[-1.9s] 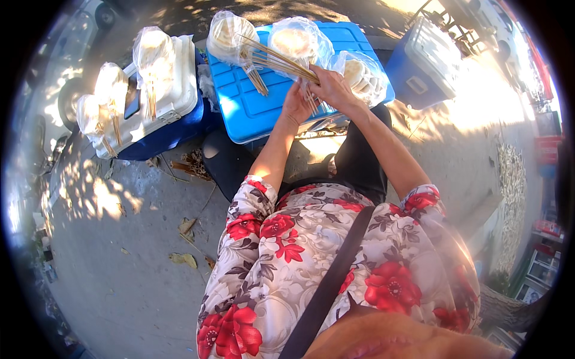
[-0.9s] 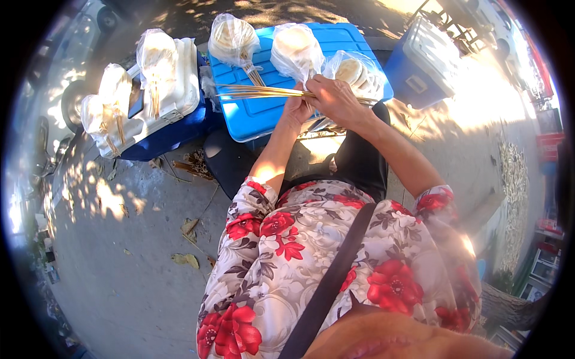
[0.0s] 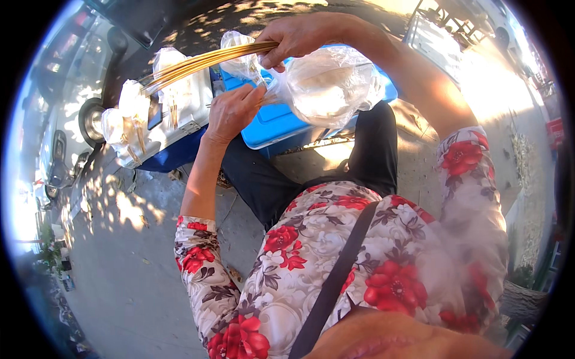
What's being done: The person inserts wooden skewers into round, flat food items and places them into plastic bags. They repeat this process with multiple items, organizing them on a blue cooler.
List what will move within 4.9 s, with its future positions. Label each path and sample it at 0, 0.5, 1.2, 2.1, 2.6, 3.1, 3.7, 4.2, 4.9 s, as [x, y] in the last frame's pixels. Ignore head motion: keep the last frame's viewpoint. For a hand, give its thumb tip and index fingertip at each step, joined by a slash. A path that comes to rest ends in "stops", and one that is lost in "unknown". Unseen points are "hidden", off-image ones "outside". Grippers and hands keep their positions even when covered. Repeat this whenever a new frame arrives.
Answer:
bunch of wooden skewers: [225, 56] [311, 40] [297, 71] [277, 81] [276, 84] [314, 83] [384, 117] [402, 122] [395, 92]
bagged bundle of skewered flatbreads: [325, 87] [233, 39] [275, 59] [278, 60] [281, 56] [285, 61] [264, 47] [269, 45] [269, 45]
left hand: [261, 102]/[260, 94] [270, 101]/[273, 94] [288, 105]/[288, 104] [285, 107]/[287, 107] [292, 105]/[293, 103] [296, 101]/[306, 100] [271, 72]/[274, 79] [346, 79]/[337, 63] [340, 88]/[337, 69]
right hand: [260, 69]/[272, 69] [297, 69]/[293, 75] [288, 93]/[288, 99] [302, 101]/[298, 94] [297, 104]/[302, 95] [311, 109]/[312, 113] [378, 134]/[365, 141] [394, 128]/[384, 125] [390, 99]/[383, 95]

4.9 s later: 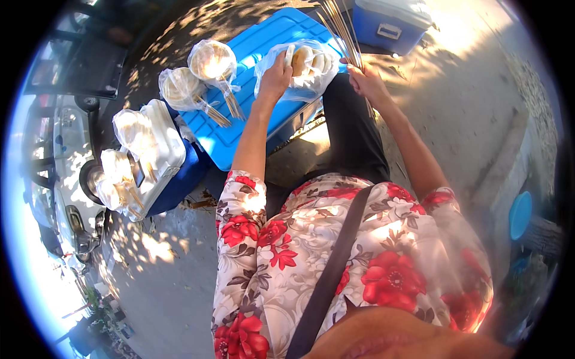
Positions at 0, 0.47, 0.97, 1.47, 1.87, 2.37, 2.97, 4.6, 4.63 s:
bunch of wooden skewers: [353, 56] [355, 78] [351, 97] [336, 94] [331, 89] [324, 89] [335, 101] [312, 90] [311, 90]
round golden flatbread: [301, 61] [282, 59] [258, 60] [266, 65] [275, 69] [287, 70] [243, 71] [277, 86] [277, 86]
left hand: [297, 71]/[289, 54] [259, 64]/[260, 54] [247, 63]/[236, 56] [251, 70]/[241, 58] [262, 71]/[253, 61] [272, 73]/[266, 61] [231, 74]/[226, 66] [275, 91]/[263, 75] [273, 92]/[261, 76]
right hand: [349, 65]/[342, 62] [353, 97]/[348, 90] [363, 132]/[351, 118] [347, 130]/[338, 117] [340, 123]/[331, 111] [328, 115]/[318, 102] [349, 135]/[335, 120] [313, 111]/[307, 105] [312, 111]/[307, 106]

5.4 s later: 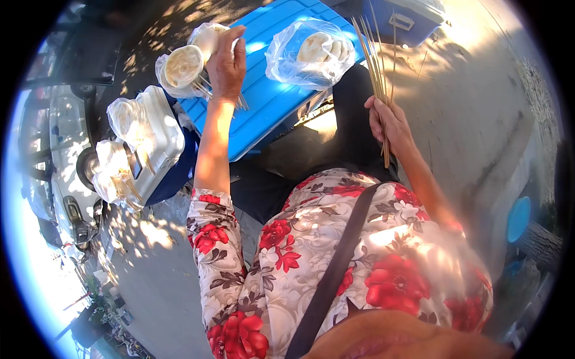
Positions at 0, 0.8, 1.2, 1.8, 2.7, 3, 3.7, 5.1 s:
bunch of wooden skewers: [379, 90] [370, 94] [371, 99] [361, 93] [344, 90] [336, 85] [345, 98] [342, 88]
round spotted flatbread: [316, 49] [297, 37] [274, 37] [275, 46] [291, 62] [300, 70] [258, 66] [274, 73]
left hand: [243, 42]/[241, 31] [281, 35]/[280, 31] [259, 44]/[250, 33] [263, 52]/[255, 40] [267, 61]/[271, 54] [279, 67]/[281, 59] [245, 67]/[243, 57] [267, 75]/[256, 61]
right hand: [377, 101]/[363, 103] [371, 112]/[358, 100] [373, 129]/[369, 119] [362, 126]/[353, 111] [348, 121]/[339, 108] [338, 112]/[329, 100] [351, 126]/[340, 119] [344, 117]/[343, 107]

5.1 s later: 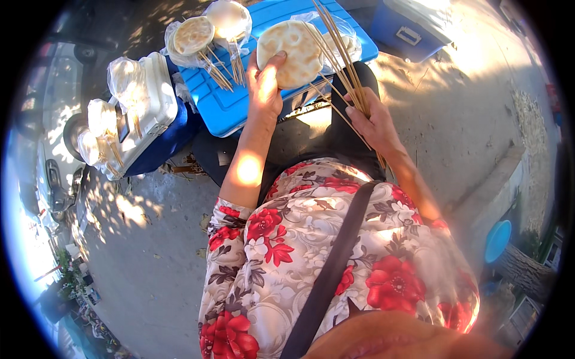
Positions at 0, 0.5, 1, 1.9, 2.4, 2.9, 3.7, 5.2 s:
bunch of wooden skewers: [353, 83] [342, 78] [353, 89] [385, 103] [379, 96] [379, 98] [361, 89] [370, 95]
round spotted flatbread: [290, 54] [305, 63] [188, 33] stops
round pale flatbread: hidden hidden hidden [339, 52] [332, 48] [305, 24] [317, 35] [277, 36]
left hand: [283, 55]/[274, 41] [300, 64]/[289, 49] [185, 33]/[167, 30] [337, 61]/[332, 41] [316, 43]/[318, 33] [289, 28]/[284, 17] [303, 41]/[298, 32] [262, 34]/[257, 28]
right hand: [350, 110]/[350, 102] [334, 92]/[335, 87] [354, 108]/[351, 110] [385, 110]/[371, 100] [380, 111]/[368, 99] [372, 125]/[367, 113] [359, 119]/[354, 104] [367, 121]/[358, 113]

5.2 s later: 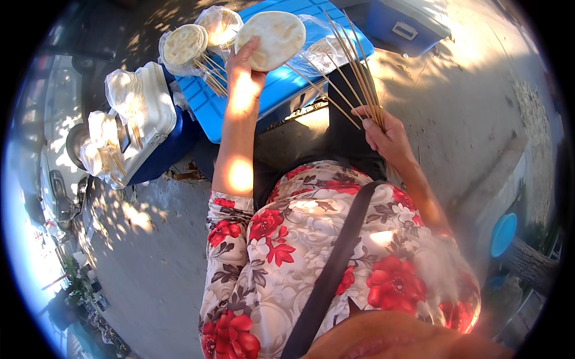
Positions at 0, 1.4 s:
bunch of wooden skewers: [367, 94] [345, 68]
round pale flatbread: [270, 40] [311, 58]
left hand: [255, 39]/[250, 33] [303, 62]/[289, 45]
right hand: [365, 121]/[355, 113] [342, 90]/[339, 86]

